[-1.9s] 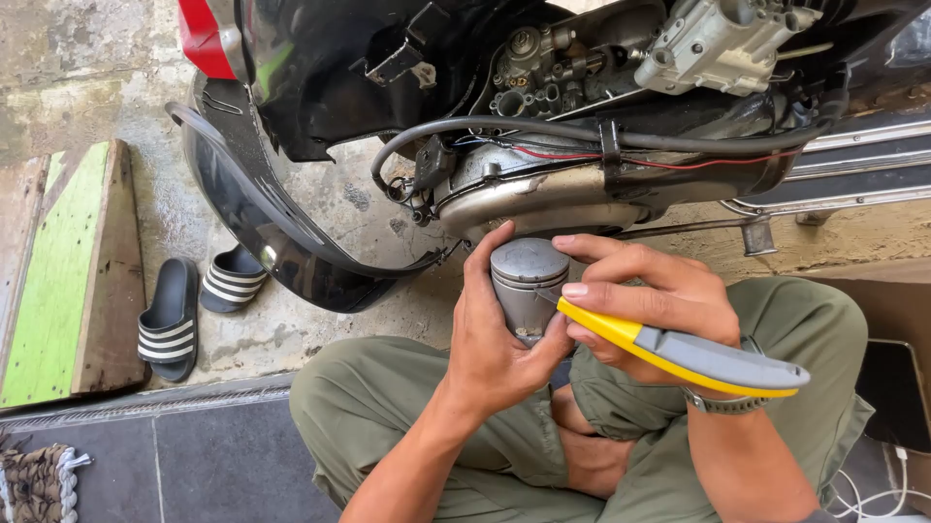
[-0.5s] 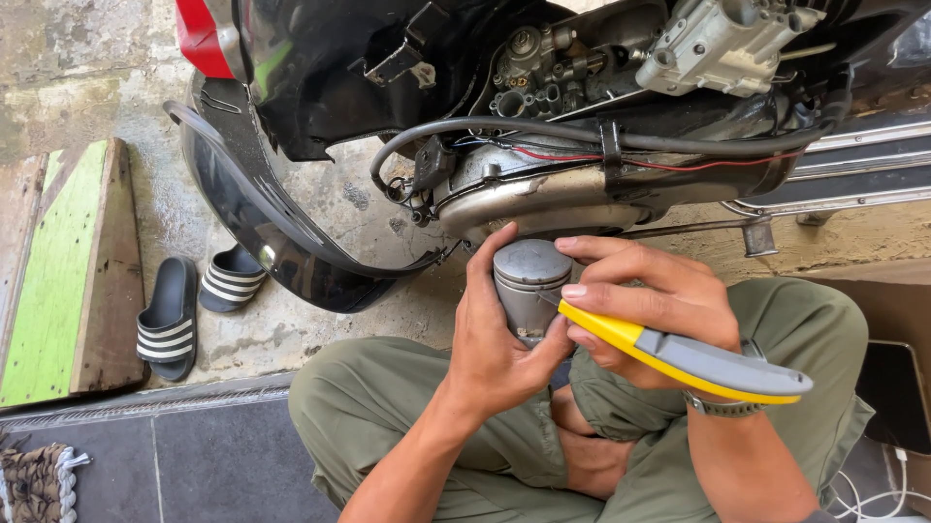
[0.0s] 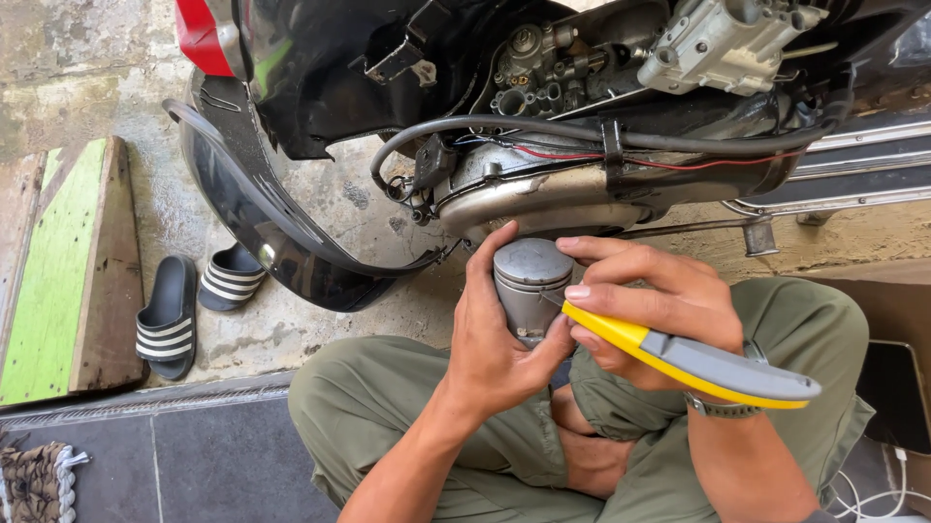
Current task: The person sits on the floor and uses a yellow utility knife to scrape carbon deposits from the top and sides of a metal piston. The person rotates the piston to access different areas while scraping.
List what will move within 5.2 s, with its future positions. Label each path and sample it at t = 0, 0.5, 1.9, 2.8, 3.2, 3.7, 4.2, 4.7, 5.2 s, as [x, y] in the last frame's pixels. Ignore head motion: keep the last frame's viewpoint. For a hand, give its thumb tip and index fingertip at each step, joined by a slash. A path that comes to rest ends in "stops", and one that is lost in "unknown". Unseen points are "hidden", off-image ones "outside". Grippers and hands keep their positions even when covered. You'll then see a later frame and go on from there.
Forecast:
gray metal piston: [532, 286] [529, 286] [533, 287] [530, 286] [530, 286] [545, 323] [515, 430] [495, 459] [506, 510]
yellow and gray utility knife: [684, 359] [694, 353] [686, 354] [694, 345] [703, 334] [727, 419] outside outside outside
left hand: [569, 316]/[509, 229] [571, 314]/[505, 228] [571, 315]/[508, 230] [569, 310]/[503, 228] [570, 308]/[506, 228] [585, 345]/[519, 258] [560, 459]/[495, 364] [525, 499]/[483, 388] outside/[515, 417]
right hand: [585, 327]/[576, 296] [595, 327]/[584, 295] [587, 326]/[574, 294] [589, 319]/[583, 290] [594, 313]/[584, 284] [601, 376]/[596, 344] [566, 501]/[550, 467] [569, 505]/[568, 477] [643, 503]/[647, 455]

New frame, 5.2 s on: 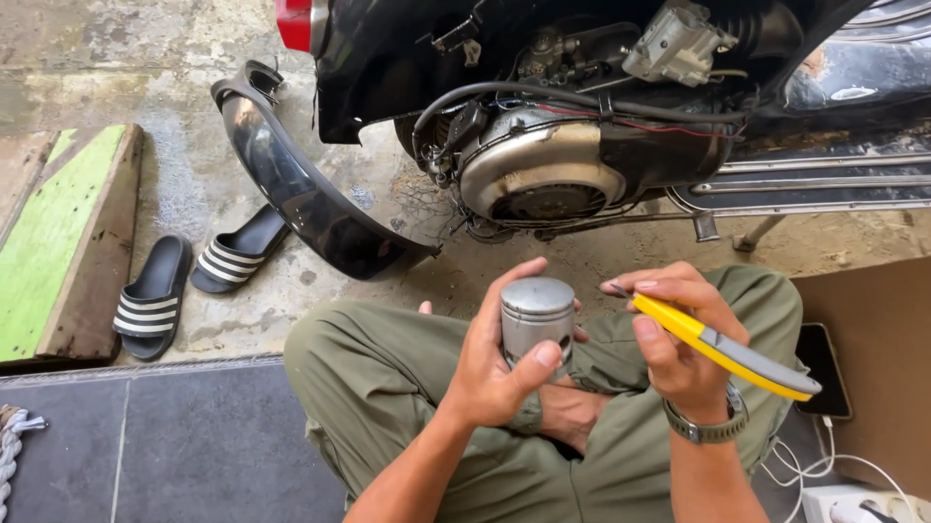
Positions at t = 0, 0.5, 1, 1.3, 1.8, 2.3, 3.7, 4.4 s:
gray metal piston: [537, 323] [541, 299] [526, 285] [529, 284] [527, 283] [531, 274] [524, 278] [520, 298]
yellow and gray utility knife: [719, 346] [709, 318] [633, 316] [637, 303] [640, 289] [651, 286] [626, 284] [652, 284]
left hand: [555, 354]/[542, 265] [552, 319]/[549, 251] [510, 277]/[538, 252] [514, 270]/[539, 246] [509, 267]/[537, 247] [521, 270]/[531, 235] [501, 257]/[529, 237] [485, 259]/[549, 260]
right hand: [638, 313]/[638, 289] [655, 306]/[642, 275] [571, 308]/[582, 284] [577, 297]/[585, 274] [584, 288]/[587, 271] [594, 273]/[602, 257] [596, 280]/[597, 257] [625, 280]/[622, 269]

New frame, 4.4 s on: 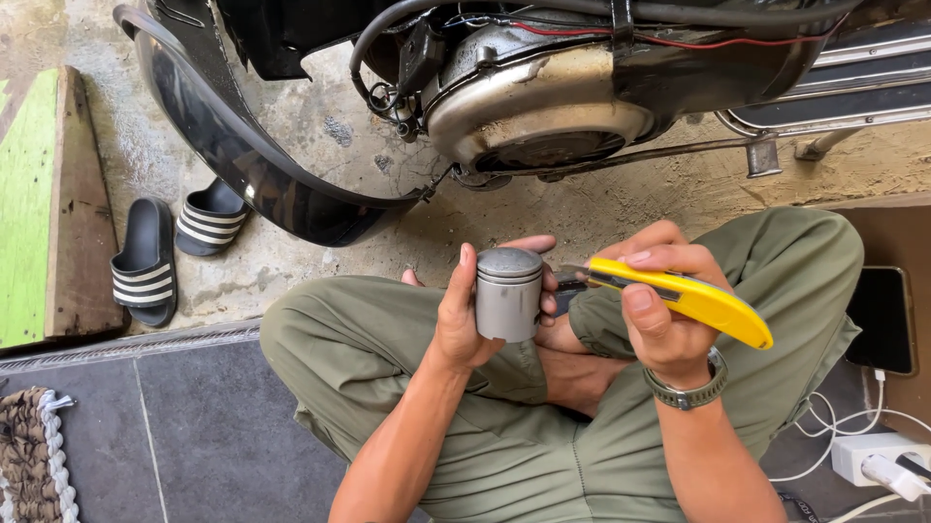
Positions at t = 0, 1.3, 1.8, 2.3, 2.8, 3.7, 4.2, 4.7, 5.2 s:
yellow and gray utility knife: [676, 293] [649, 298] [648, 301] [652, 303] [664, 293] [664, 295] [674, 293] [664, 314] [674, 316]
left hand: [462, 249]/[545, 239] [460, 244]/[535, 242] [463, 249]/[533, 242] [482, 261]/[544, 251] [473, 254]/[540, 244] [478, 258]/[540, 244] [468, 252]/[549, 250] [482, 262]/[551, 250] [480, 269]/[544, 251]
right hand: [639, 289]/[638, 267] [586, 284]/[591, 264] [575, 291]/[588, 274] [574, 293]/[585, 280] [592, 278]/[599, 280] [589, 279]/[598, 279] [599, 278]/[606, 278] [581, 300]/[598, 293] [590, 295]/[603, 292]

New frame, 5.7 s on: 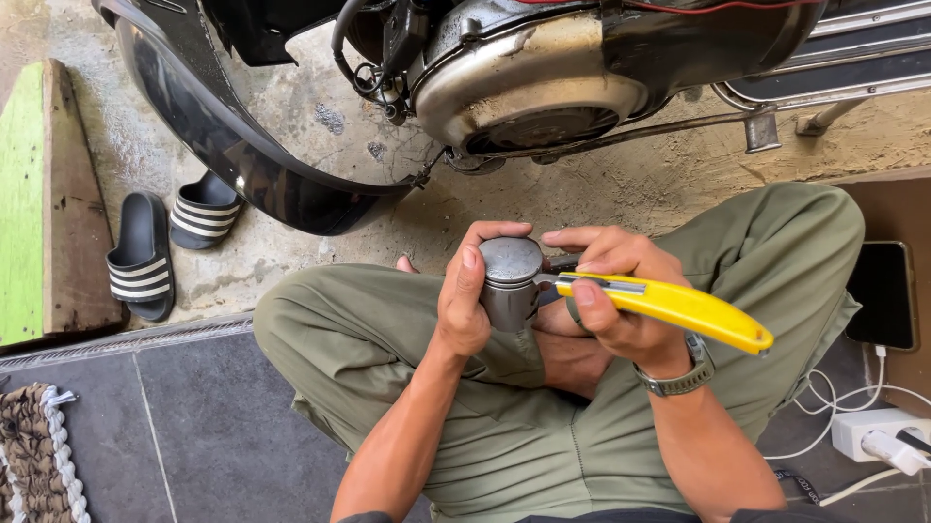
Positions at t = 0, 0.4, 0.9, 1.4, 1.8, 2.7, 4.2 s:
yellow and gray utility knife: [662, 302] [668, 303] [648, 316] [664, 307] [651, 319] [666, 314] [678, 317]

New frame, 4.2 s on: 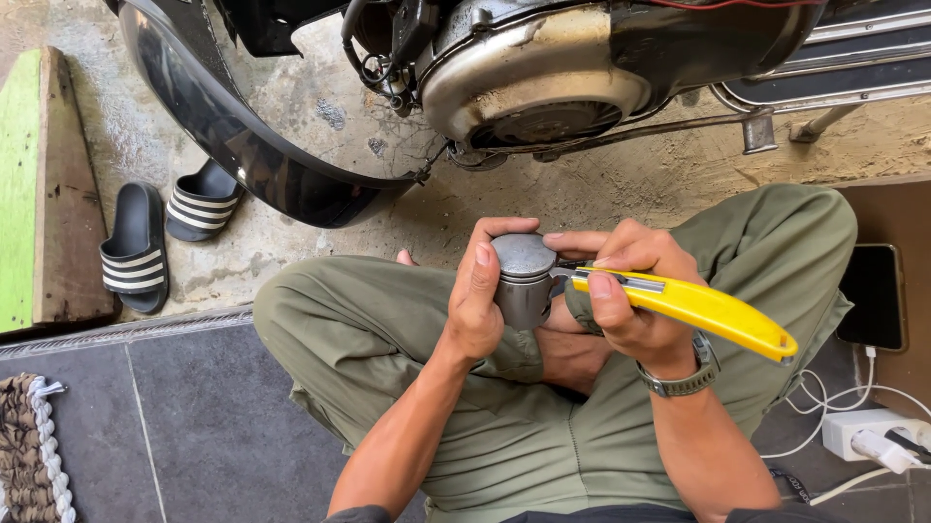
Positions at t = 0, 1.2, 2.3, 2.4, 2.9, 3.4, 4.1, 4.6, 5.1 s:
yellow and gray utility knife: [681, 302] [676, 295] [677, 296] [670, 297] [663, 305] [654, 309] [666, 286] [655, 287] [721, 270]
left hand: [479, 248]/[532, 224] [486, 248]/[539, 225] [483, 248]/[531, 221] [482, 247]/[531, 219] [485, 245]/[523, 215] [494, 250]/[519, 217] [478, 244]/[515, 215] [487, 244]/[515, 217] [477, 263]/[544, 233]
right hand: [595, 273]/[608, 274] [588, 273]/[605, 274] [584, 273]/[602, 272] [578, 274]/[598, 274] [573, 277]/[597, 275] [562, 280]/[586, 275] [584, 254]/[599, 262] [568, 263]/[585, 265] [659, 252]/[642, 253]

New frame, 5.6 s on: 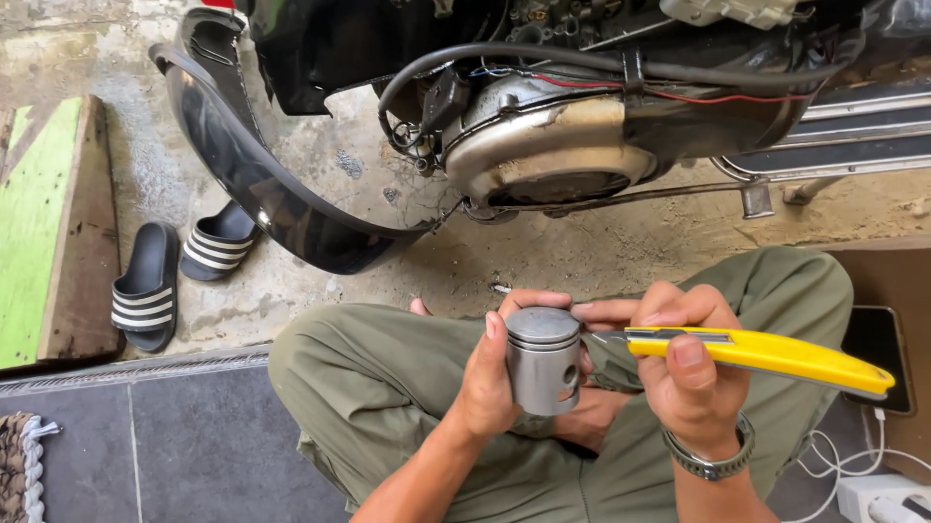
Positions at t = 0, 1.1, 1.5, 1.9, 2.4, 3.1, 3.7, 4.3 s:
gray metal piston: [544, 359] [556, 379] [572, 396] [574, 389] [561, 401] [572, 405] outside outside
yellow and gray utility knife: [754, 352] [737, 407] [732, 442] [732, 463] [691, 457] [700, 497] outside outside
left hand: [493, 316]/[564, 305] [494, 344]/[561, 318] [517, 365]/[574, 330] [521, 355]/[563, 334] [515, 367]/[553, 338] [519, 382]/[547, 344] outside outside
right hand: [681, 341]/[659, 325] [648, 383]/[648, 364] [638, 412]/[654, 389] [643, 422]/[658, 401] [606, 413]/[623, 391] [614, 458]/[640, 428] outside outside

